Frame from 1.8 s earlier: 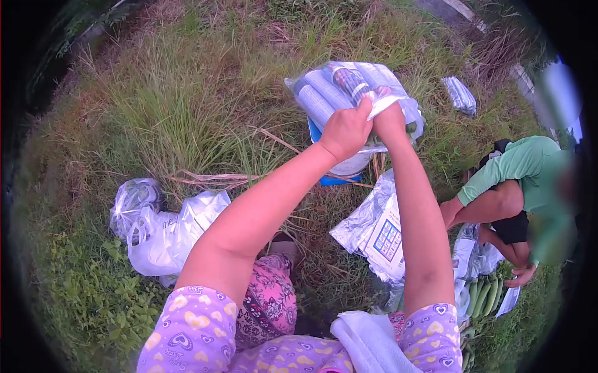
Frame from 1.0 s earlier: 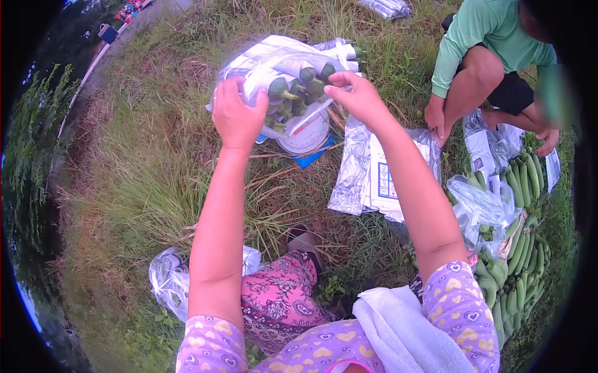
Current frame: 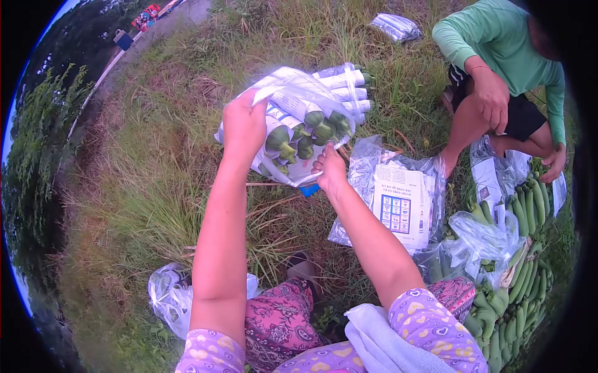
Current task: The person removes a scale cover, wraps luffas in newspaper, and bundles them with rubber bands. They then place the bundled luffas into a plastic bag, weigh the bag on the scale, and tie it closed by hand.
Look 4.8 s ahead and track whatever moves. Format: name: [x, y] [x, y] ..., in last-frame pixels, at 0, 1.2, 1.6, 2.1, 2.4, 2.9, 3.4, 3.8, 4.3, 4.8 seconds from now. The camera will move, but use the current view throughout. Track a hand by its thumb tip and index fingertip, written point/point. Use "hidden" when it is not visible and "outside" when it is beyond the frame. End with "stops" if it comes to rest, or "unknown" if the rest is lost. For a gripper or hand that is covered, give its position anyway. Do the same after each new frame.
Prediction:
clear plastic bag of paper-wrapped luffas: [288, 123] [397, 304] [398, 310] [398, 300] [396, 298] [399, 305] [399, 308] [401, 300] [397, 295] [396, 295]
left hand: [266, 96]/[269, 91] [373, 293]/[377, 291] [371, 304]/[377, 299] [369, 298]/[375, 294] [370, 308]/[371, 300] [383, 320]/[375, 310] [393, 314]/[367, 289] [371, 297]/[386, 290] [356, 291]/[372, 290] [355, 284]/[372, 284]
right hand: [329, 142]/[325, 152] [430, 294]/[428, 303] [424, 300]/[420, 303] [383, 322]/[393, 311] [377, 324]/[386, 308] [371, 343]/[380, 332] [420, 305]/[431, 288] [427, 277]/[433, 268] [421, 274]/[426, 268] [429, 283]/[435, 274]

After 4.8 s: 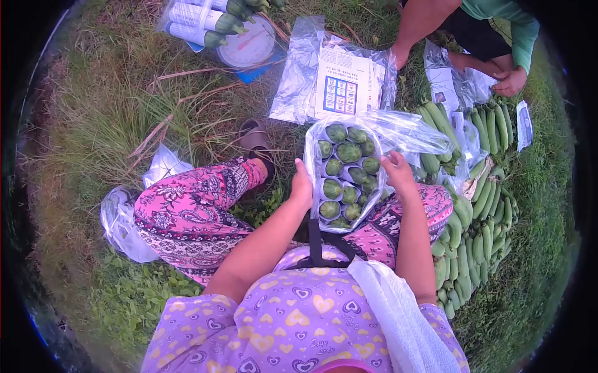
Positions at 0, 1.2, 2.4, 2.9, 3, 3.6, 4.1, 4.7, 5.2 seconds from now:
clear plastic bag of paper-wrapped luffas: [346, 172] [349, 178] [346, 182] [367, 189] [365, 188] [358, 183] [360, 184] [353, 181] [356, 184]
left hand: [297, 159]/[317, 163] [297, 159]/[299, 157] [291, 158]/[283, 153] [367, 171]/[366, 166] [371, 173]/[370, 169] [366, 168]/[368, 161] [365, 166]/[365, 160] [365, 175]/[362, 171] [307, 133]/[315, 140]
right hand: [381, 156]/[388, 152] [396, 171]/[399, 165] [403, 160]/[408, 159] [416, 175]/[421, 169] [422, 179]/[427, 173] [416, 177]/[411, 174] [401, 201]/[404, 198] [421, 156]/[404, 143] [413, 151]/[396, 160]

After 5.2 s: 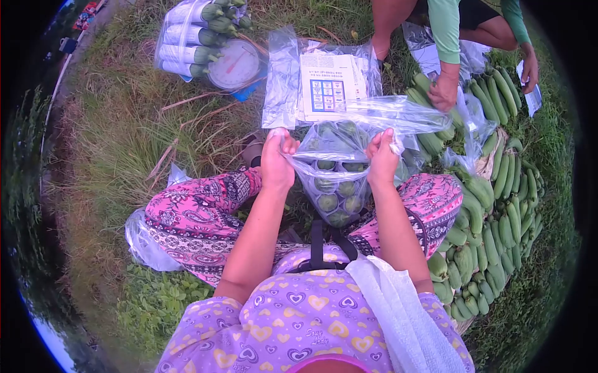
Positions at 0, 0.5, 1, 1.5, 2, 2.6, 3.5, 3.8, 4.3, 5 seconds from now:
left hand: [274, 130]/[285, 136] [314, 134]/[328, 132] [333, 148]/[329, 141] [348, 173]/[342, 148] [335, 143]/[335, 151] [337, 150]/[331, 158] [326, 153]/[318, 150] [324, 152]/[314, 148] [328, 157]/[317, 159] [329, 206]/[319, 210]
right hand: [392, 129]/[377, 142] [335, 158]/[334, 157] [346, 152]/[346, 151] [340, 158]/[333, 125] [346, 150]/[345, 139] [341, 162]/[339, 159] [333, 151]/[338, 149] [329, 149]/[330, 143] [336, 145]/[334, 141] [328, 124]/[324, 117]

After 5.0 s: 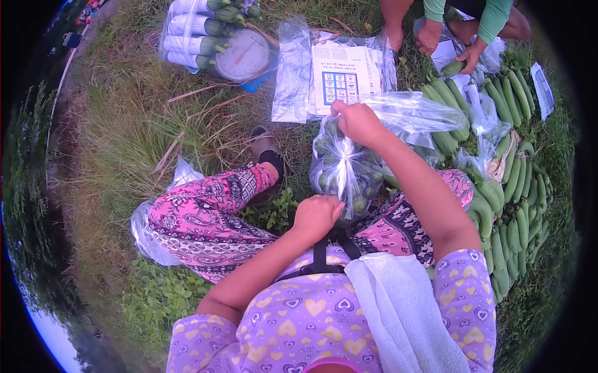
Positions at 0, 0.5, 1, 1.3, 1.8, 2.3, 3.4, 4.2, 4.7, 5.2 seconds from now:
clear plastic bag of paper-wrapped luffas: [346, 168] [345, 174] [348, 170] [348, 158] [337, 149] [335, 143] [334, 156] [335, 171] [341, 170] [349, 172]
left hand: [340, 207]/[330, 211] [337, 205]/[344, 187] [354, 179]/[348, 179] [347, 170]/[336, 179] [337, 191]/[330, 201] [330, 195]/[324, 205] [320, 187]/[317, 201] [357, 163]/[354, 151] [338, 144]/[341, 148] [351, 162]/[351, 160]
right hand: [341, 120]/[337, 113] [345, 144]/[348, 129] [340, 135]/[345, 141] [340, 140]/[351, 144] [323, 151]/[334, 144] [328, 134]/[338, 129] [361, 157]/[371, 155] [359, 161]/[356, 158] [360, 163]/[358, 160] [358, 167]/[357, 151]

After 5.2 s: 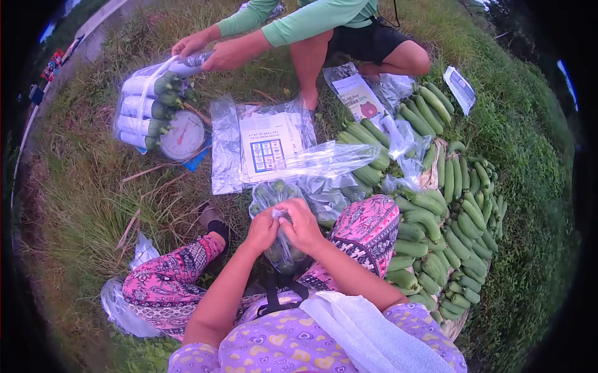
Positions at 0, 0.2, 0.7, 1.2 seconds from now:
left hand: [281, 218]/[281, 216] [275, 213]/[274, 216] [271, 219]/[275, 220] [271, 224]/[272, 220]
right hand: [284, 220]/[280, 206] [289, 219]/[280, 206] [286, 244]/[291, 246] [276, 218]/[270, 213]

